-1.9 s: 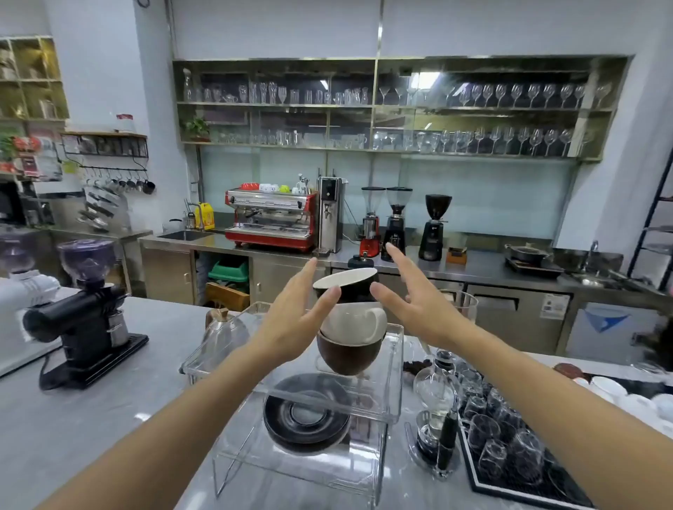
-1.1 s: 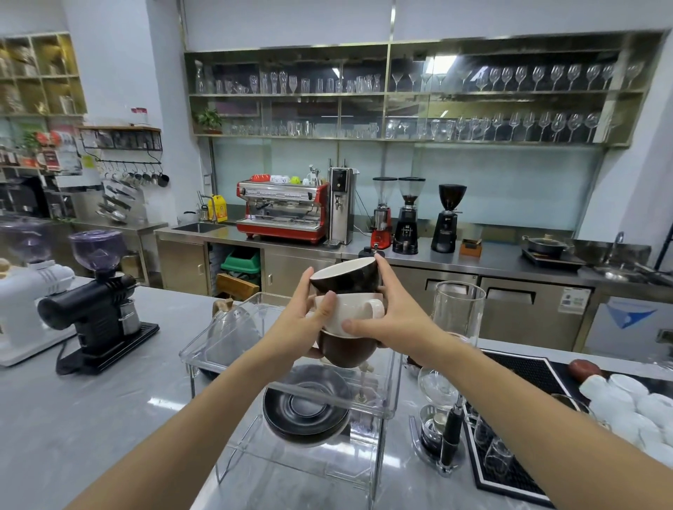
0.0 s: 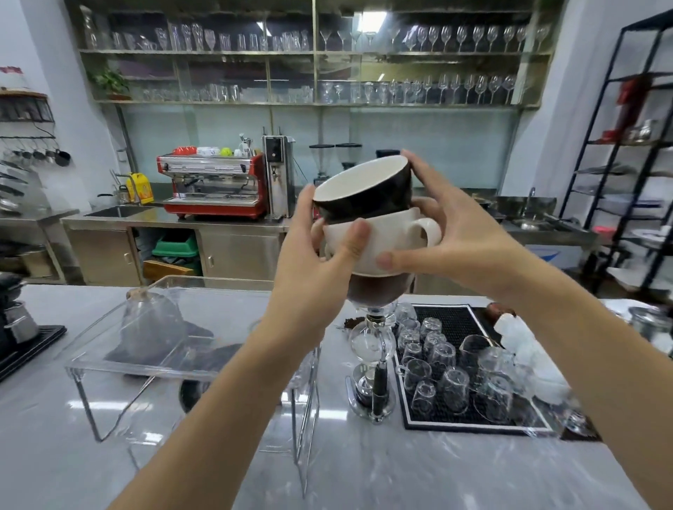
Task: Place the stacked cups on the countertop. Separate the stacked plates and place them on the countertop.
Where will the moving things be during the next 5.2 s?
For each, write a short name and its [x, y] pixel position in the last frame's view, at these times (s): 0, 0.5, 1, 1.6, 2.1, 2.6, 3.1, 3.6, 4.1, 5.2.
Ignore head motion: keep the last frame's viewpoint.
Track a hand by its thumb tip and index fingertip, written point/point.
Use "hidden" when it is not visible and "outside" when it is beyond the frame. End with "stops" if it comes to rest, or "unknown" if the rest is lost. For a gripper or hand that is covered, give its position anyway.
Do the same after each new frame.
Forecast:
black cup with white inside: [364, 190] [403, 321] [375, 402] [360, 414] stops
white cup: [373, 244] [412, 366] [384, 446] [370, 456] [368, 451] stops
brown cup with white inside: [377, 289] [410, 400] [383, 478] hidden hidden [361, 477] stops
left hand: [370, 225]/[318, 177] [412, 356]/[369, 304] [392, 438]/[344, 388] [377, 452]/[330, 409] [372, 448]/[327, 406] [371, 470]/[326, 424] outside outside/[205, 500] [165, 474]/[166, 422] [199, 376]/[200, 345]
right hand: [379, 262]/[400, 152] [414, 387]/[432, 293] [383, 467]/[396, 380] [367, 469]/[378, 390] [365, 467]/[379, 388] [378, 466]/[401, 389] outside/[378, 463] outside/[268, 496] [202, 458]/[230, 395] [248, 381]/[266, 346]

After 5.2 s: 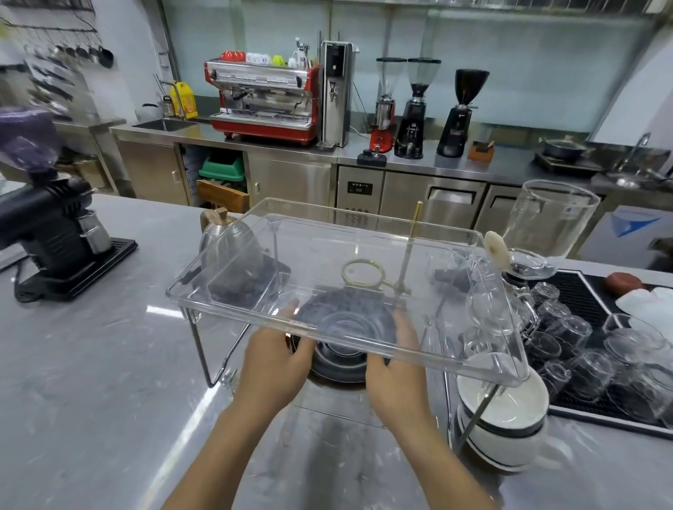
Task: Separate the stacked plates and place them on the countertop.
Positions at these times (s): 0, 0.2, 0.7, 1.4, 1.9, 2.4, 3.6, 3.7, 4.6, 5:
black saucer: [343, 335] [343, 336] [341, 334] [318, 420] outside outside outside outside outside outside
left hand: [312, 327]/[310, 289] [314, 327]/[314, 291] [306, 327]/[305, 292] [269, 424]/[266, 392] outside outside outside outside outside outside
right hand: [370, 341]/[389, 300] [378, 354]/[387, 313] [376, 350]/[390, 302] [373, 430]/[383, 359] outside outside outside outside outside outside

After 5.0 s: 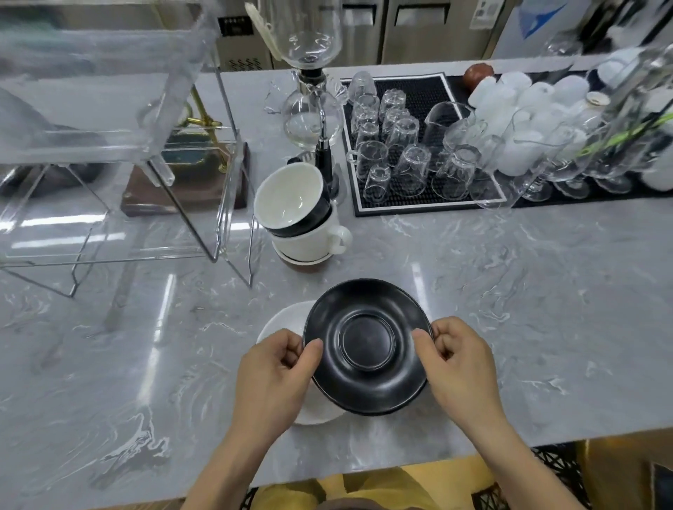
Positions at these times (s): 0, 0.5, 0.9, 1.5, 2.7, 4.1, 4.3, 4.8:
black saucer: [367, 345] [454, 344] [462, 354] [460, 356] [462, 318] [431, 247] stops
left hand: [317, 342]/[302, 368] [406, 334]/[394, 362] [422, 345]/[408, 364] [418, 346]/[401, 367] [415, 314]/[397, 338] [394, 242]/[382, 257] [393, 244]/[382, 260] [399, 244]/[386, 262]
right hand: [415, 331]/[427, 350] [499, 337]/[517, 357] [505, 346]/[520, 363] [500, 348]/[519, 366] [507, 312]/[533, 338] [465, 242]/[488, 258] stops

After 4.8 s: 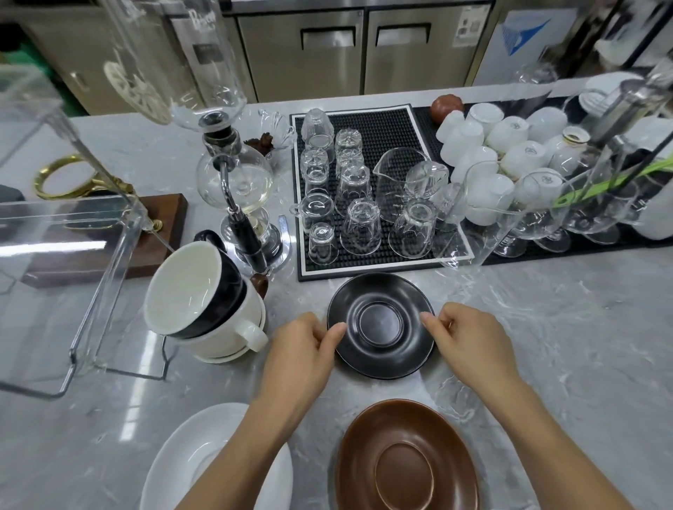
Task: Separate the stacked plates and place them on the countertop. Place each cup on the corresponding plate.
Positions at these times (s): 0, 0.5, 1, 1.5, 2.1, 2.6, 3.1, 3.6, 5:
black cup with white inside: [193, 290] [193, 290] [193, 290] [193, 290] [193, 290] [187, 291] [184, 291] [170, 289] [392, 287]
left hand: [341, 321]/[323, 347] [357, 373]/[339, 347] [298, 433]/[254, 359] [227, 395]/[152, 345] [224, 335]/[148, 291] [220, 327]/[159, 284] [220, 326]/[157, 285] [219, 324]/[147, 279] [349, 278]/[347, 251]
right hand: [423, 313]/[445, 338] [402, 342]/[406, 310] [330, 415]/[353, 310] [274, 392]/[297, 288] [214, 326]/[230, 231] [202, 327]/[193, 246] [197, 329]/[206, 242] [192, 326]/[200, 240] [421, 280]/[413, 247]

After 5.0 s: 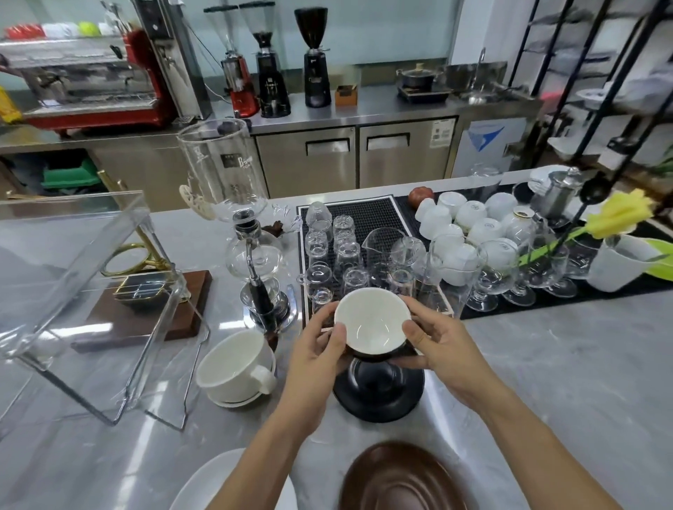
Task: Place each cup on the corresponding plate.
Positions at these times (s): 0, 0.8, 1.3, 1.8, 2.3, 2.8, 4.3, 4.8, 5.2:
black cup with white inside: [372, 325] [376, 352] [378, 358] stops
left hand: [343, 324]/[342, 304] [348, 347]/[361, 332] [347, 355]/[363, 335] [348, 353]/[354, 343] [335, 364]/[312, 321] [261, 394]/[223, 345] [253, 379]/[214, 350] [251, 375]/[206, 342] [255, 393]/[200, 351]
right hand: [399, 324]/[390, 298] [405, 342]/[390, 324] [406, 351]/[390, 331] [406, 347]/[404, 337] [344, 363]/[357, 306] [288, 389]/[302, 314] [250, 390]/[248, 320] [247, 385]/[255, 316] [254, 397]/[257, 323]

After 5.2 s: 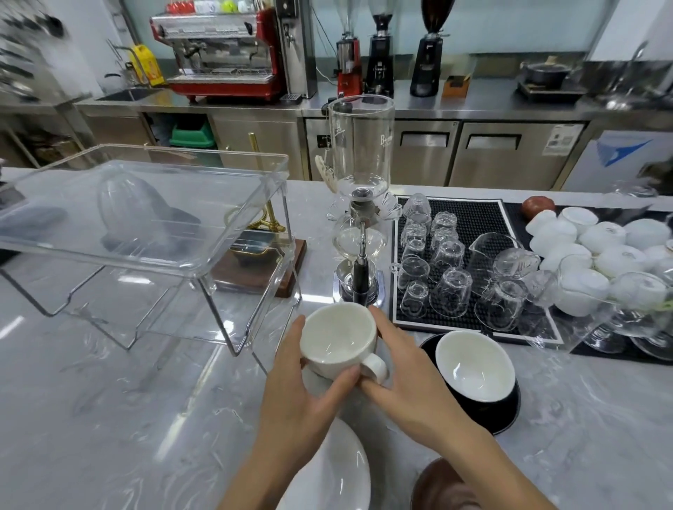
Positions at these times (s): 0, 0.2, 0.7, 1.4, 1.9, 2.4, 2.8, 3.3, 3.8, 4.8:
white cup: [339, 341] [335, 360] [318, 409] [301, 454] [301, 465] [305, 469] [302, 473] stops
brown cup with white inside: [329, 361] [329, 361] [329, 361] [329, 361] [329, 361] [329, 361] [329, 361] [329, 361] [329, 361] [333, 340]
left hand: [358, 367]/[308, 313] [354, 398]/[302, 331] [273, 429]/[281, 400] [255, 473]/[260, 449] [259, 489]/[259, 465] [254, 490]/[260, 474] [261, 476]/[253, 454] [315, 429]/[293, 365] [335, 380]/[321, 325] [353, 378]/[321, 305]
right hand: [352, 370]/[364, 301] [351, 396]/[355, 324] [332, 454]/[342, 365] [325, 501]/[310, 422] outside/[309, 438] outside/[313, 436] outside/[324, 424] [336, 437]/[352, 351] [347, 384]/[349, 324] [345, 372]/[344, 321]

